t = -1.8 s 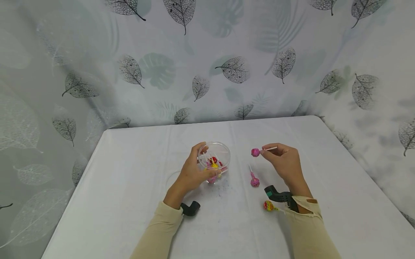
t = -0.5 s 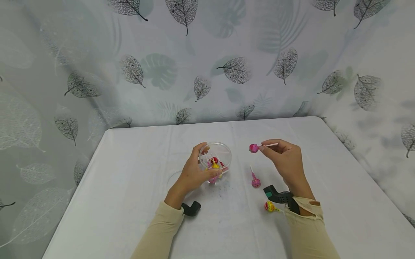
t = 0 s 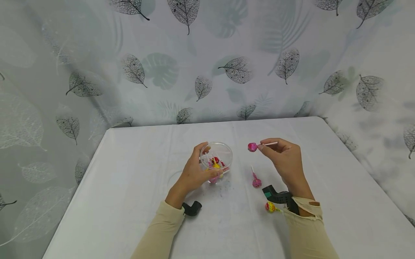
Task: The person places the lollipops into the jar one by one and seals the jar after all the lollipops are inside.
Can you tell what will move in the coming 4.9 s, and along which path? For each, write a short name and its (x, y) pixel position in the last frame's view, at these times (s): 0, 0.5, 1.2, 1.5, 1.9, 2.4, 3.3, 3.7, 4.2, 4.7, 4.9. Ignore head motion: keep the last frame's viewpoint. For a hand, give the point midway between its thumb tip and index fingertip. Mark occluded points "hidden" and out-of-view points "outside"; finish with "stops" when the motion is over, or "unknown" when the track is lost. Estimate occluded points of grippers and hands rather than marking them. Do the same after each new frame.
pink lollipop: (254, 147) (250, 146) (245, 146) (243, 146) (238, 148) (233, 150) (223, 157) (221, 165) stops
right hand: (262, 144) (258, 143) (253, 144) (251, 144) (246, 145) (241, 148) (229, 155) (230, 154) (253, 154) (255, 170) (256, 171)

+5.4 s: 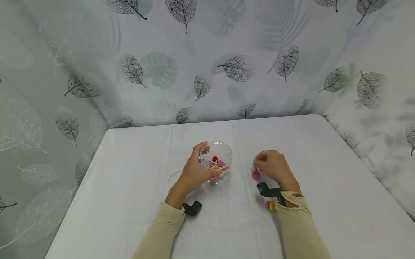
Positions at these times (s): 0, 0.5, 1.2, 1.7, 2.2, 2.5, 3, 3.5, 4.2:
pink lollipop: (256, 173) (251, 162) (252, 147) (253, 144) (250, 143) (248, 143) (244, 143) (239, 144) (233, 147)
right hand: (256, 162) (259, 156) (264, 142) (266, 138) (264, 137) (263, 137) (259, 138) (255, 139) (248, 142)

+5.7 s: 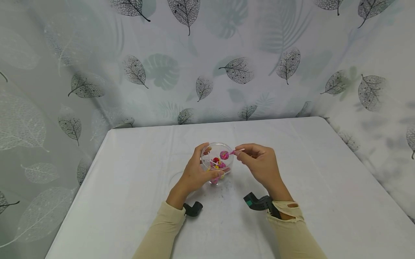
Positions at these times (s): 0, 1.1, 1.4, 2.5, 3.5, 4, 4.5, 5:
yellow lollipop: (273, 208) (273, 208) (273, 208) (273, 208) (277, 207) (274, 198) (269, 179) (265, 169)
right hand: (238, 151) (233, 156) (231, 156) (267, 170) (285, 211) (280, 197) (275, 178) (272, 169)

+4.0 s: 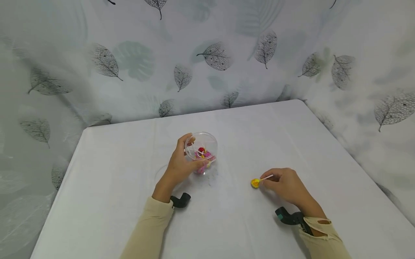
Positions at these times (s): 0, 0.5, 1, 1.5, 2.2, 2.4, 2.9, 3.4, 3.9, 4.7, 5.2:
yellow lollipop: (257, 183) (251, 164) (247, 156) (242, 149) (236, 143) (234, 141) (226, 137) (222, 136) (218, 139) (211, 142) (207, 146)
right hand: (264, 182) (258, 164) (254, 155) (249, 148) (243, 141) (241, 138) (233, 135) (229, 133) (225, 136) (219, 140) (214, 145)

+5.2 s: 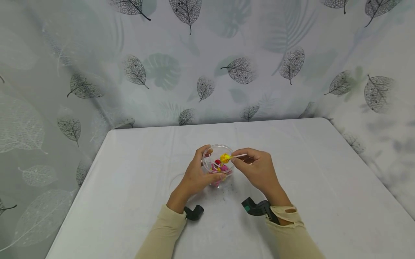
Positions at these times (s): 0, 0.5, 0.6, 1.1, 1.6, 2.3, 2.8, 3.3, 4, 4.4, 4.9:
yellow lollipop: (226, 158) (225, 160) (224, 161) (224, 162) (220, 171) (220, 171) (220, 171) (220, 171) (220, 171) (220, 171) hidden
clear plastic jar lid: (184, 187) (184, 187) (184, 187) (184, 187) (184, 187) (184, 187) (186, 187) (184, 184) (177, 172) (180, 166) (200, 160)
left hand: (219, 160) (219, 160) (219, 160) (219, 160) (219, 160) (199, 153) (195, 182) (191, 176) (182, 168) (181, 171) (202, 162)

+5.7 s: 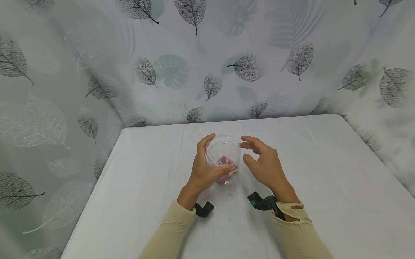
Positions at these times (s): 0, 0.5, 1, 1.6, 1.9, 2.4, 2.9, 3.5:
right hand: (245, 146) (245, 147) (244, 149) (242, 149) (242, 149) (240, 151) (231, 153) (226, 154)

